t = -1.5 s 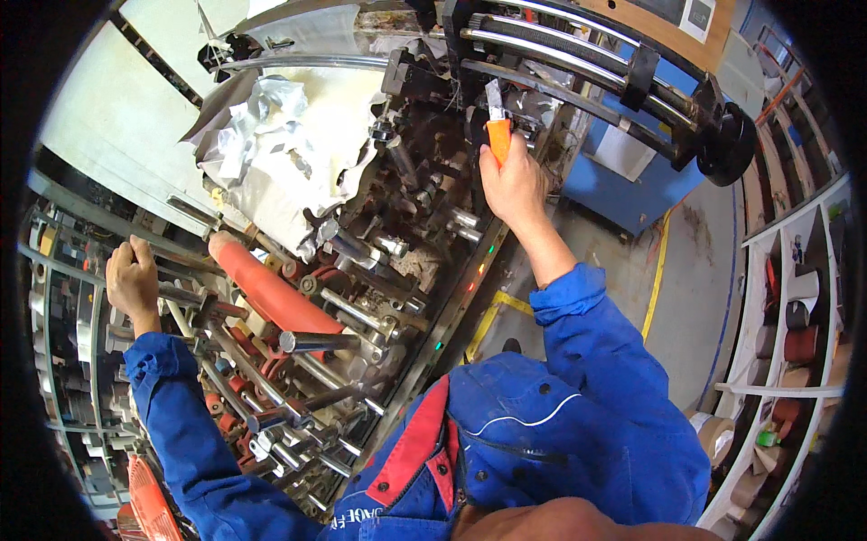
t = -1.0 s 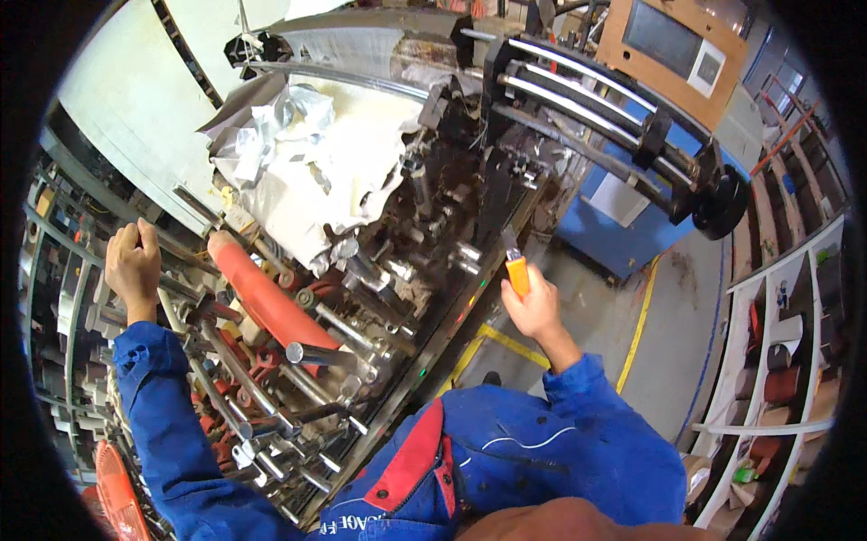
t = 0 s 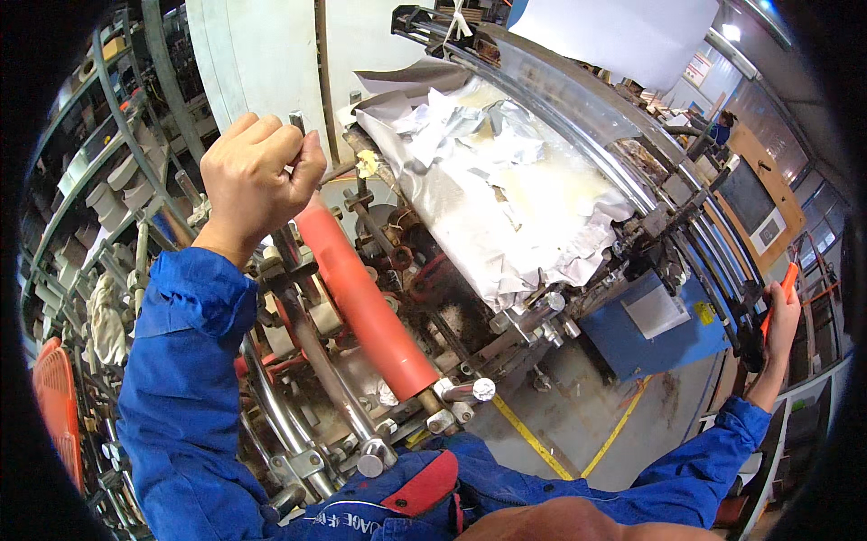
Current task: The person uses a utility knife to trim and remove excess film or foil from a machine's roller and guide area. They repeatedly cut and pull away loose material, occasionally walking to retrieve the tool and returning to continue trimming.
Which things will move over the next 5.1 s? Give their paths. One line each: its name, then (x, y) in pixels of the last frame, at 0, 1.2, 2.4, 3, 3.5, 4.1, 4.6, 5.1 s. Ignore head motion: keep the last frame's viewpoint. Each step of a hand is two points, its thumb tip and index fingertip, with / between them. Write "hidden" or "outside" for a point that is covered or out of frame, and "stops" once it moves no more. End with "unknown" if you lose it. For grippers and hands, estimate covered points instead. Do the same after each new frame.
left hand: (308, 132)/(282, 162) (481, 474)/(547, 487) (279, 150)/(274, 147) (273, 156)/(268, 151) (269, 159)/(265, 149) stops

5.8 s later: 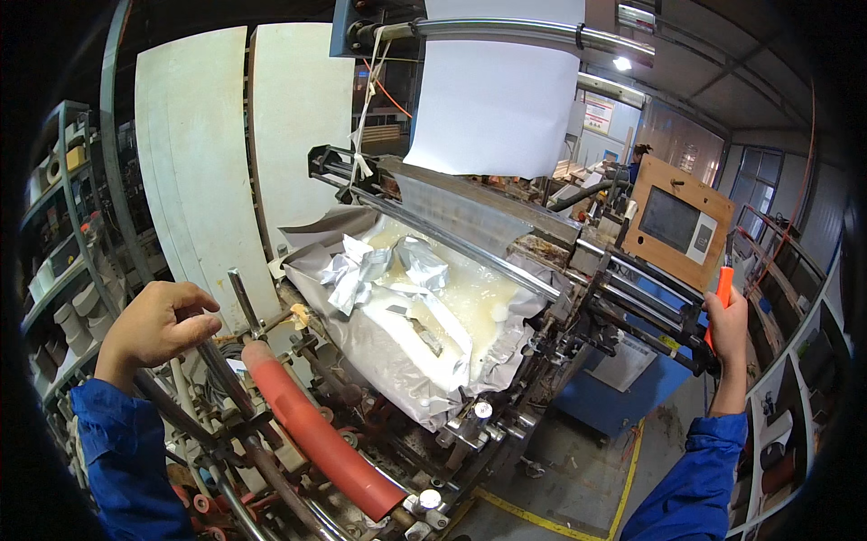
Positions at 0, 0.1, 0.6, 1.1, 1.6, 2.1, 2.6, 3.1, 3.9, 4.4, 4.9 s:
orange utility knife: (725, 287) (725, 287) (725, 287) (725, 288) (724, 287) (723, 287) (724, 287) (724, 287) (725, 287) (701, 238) (513, 212)
left hand: (213, 325)/(208, 311) (213, 325)/(208, 312) (213, 326)/(208, 311) (213, 324)/(208, 313) (212, 325)/(208, 312) (213, 324)/(208, 312) (211, 325)/(208, 312) (212, 324)/(208, 311) (213, 324)/(208, 311) (225, 350)/(212, 327) (221, 356)/(211, 327)
right hand: (709, 295)/(710, 299) (709, 295)/(710, 299) (710, 294)/(711, 300) (710, 295)/(711, 300) (709, 295)/(712, 301) (709, 295)/(711, 299) (709, 295)/(711, 300) (709, 295)/(711, 300) (710, 296)/(711, 301) (687, 256)/(686, 237) (526, 233)/(527, 202)

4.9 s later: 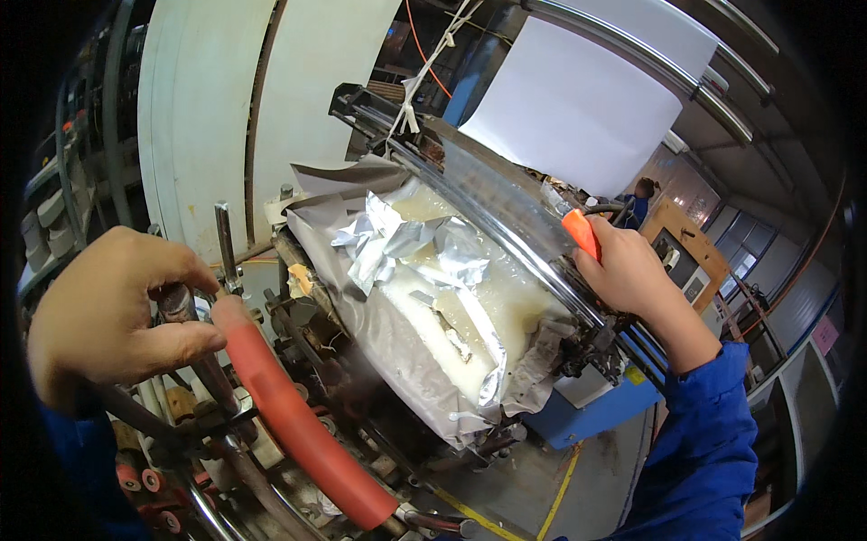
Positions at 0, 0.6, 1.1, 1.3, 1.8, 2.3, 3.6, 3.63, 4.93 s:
orange utility knife: (577, 227) (507, 172) (464, 151) (463, 147) (453, 124) (448, 118) (519, 173) (523, 175) (597, 274)
left hand: (209, 347)/(194, 294) (211, 351)/(196, 292) (209, 341)/(195, 290) (209, 335)/(194, 285) (206, 342)/(189, 284) (207, 352)/(186, 287) (205, 339)/(184, 274) (204, 338)/(183, 275) (188, 316)/(181, 265)
right hand: (587, 254)/(592, 221) (520, 189)/(523, 173) (481, 165)/(480, 153) (477, 160)/(477, 151) (467, 121)/(469, 124) (458, 108)/(460, 109) (544, 167)/(539, 165) (549, 171)/(544, 169) (625, 285)/(621, 280)

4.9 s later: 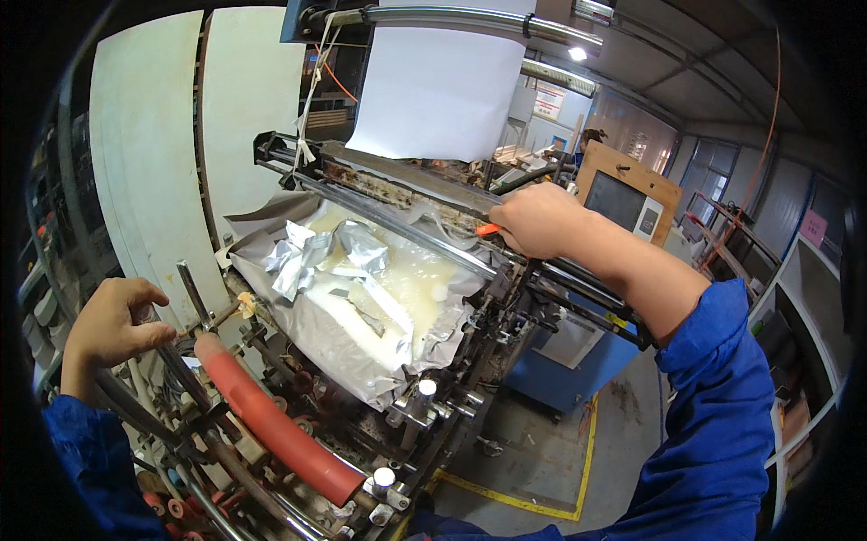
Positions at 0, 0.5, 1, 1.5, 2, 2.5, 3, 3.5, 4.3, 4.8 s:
orange utility knife: (488, 230) (495, 251) (519, 237) (615, 354) (566, 373) (569, 338) (564, 347) (561, 358) (522, 374) (510, 352)
left hand: (162, 336)/(154, 306) (162, 335)/(153, 306) (163, 335)/(153, 307) (156, 331)/(144, 307) (149, 296)/(138, 291) (139, 299)/(126, 304) (130, 297)/(116, 304) (157, 307)/(143, 313) (168, 303)/(159, 306) (167, 303)/(156, 305)
right hand: (517, 232)/(516, 228) (520, 260)/(505, 252) (547, 235)/(524, 232) (625, 382)/(613, 351) (562, 391)/(571, 362) (563, 343)/(566, 328) (549, 351)/(548, 339) (556, 367)/(556, 354) (522, 379)/(513, 376) (509, 355)/(499, 358)

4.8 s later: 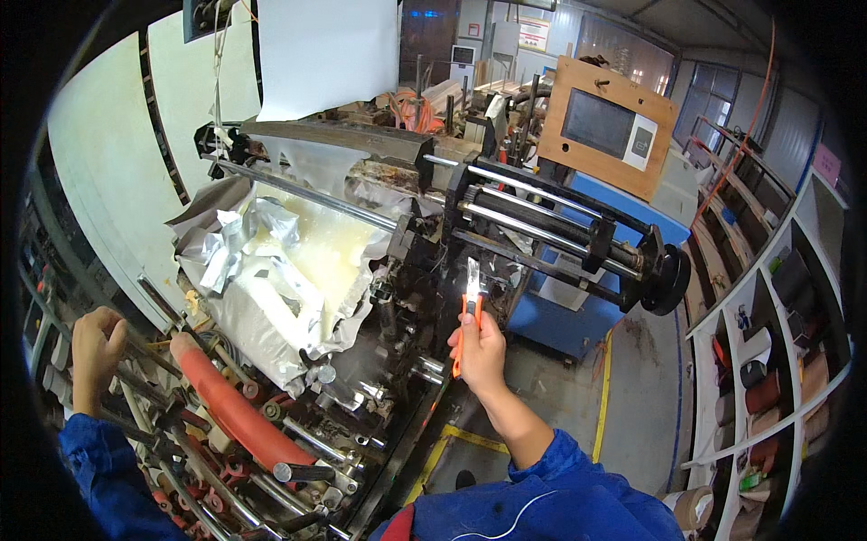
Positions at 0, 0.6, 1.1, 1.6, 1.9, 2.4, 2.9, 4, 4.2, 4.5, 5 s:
orange utility knife: (469, 311) (472, 309) (463, 296) (485, 422) (553, 404) (714, 280) (714, 263) (722, 265) (720, 263) (718, 265) (602, 358)
left hand: (118, 324)/(114, 327) (121, 321)/(117, 324) (121, 322)/(117, 322) (121, 320)/(116, 325) (118, 320)/(112, 325) (131, 331)/(124, 340) (133, 328)/(122, 344) (130, 326)/(117, 344) (128, 326)/(115, 345) (127, 322)/(115, 344) (148, 312)/(135, 322)
right hand: (466, 315)/(458, 319) (461, 317)/(465, 317) (446, 309)/(460, 313) (472, 434)/(486, 428) (535, 409)/(546, 405) (696, 280)/(693, 258) (701, 259)/(699, 240) stops

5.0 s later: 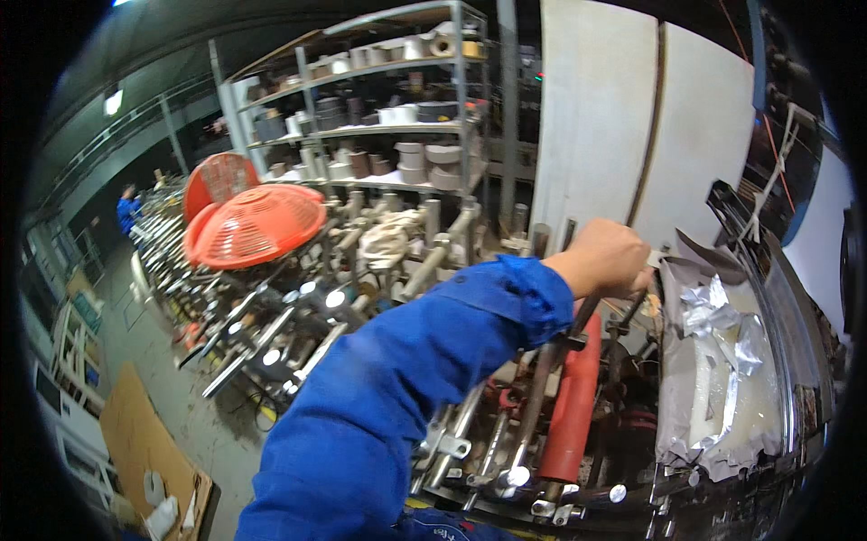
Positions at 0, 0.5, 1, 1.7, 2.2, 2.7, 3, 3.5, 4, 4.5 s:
left hand: (644, 278)/(622, 265) (587, 536)/(622, 494) outside/(646, 535) outside outside outside outside outside unknown

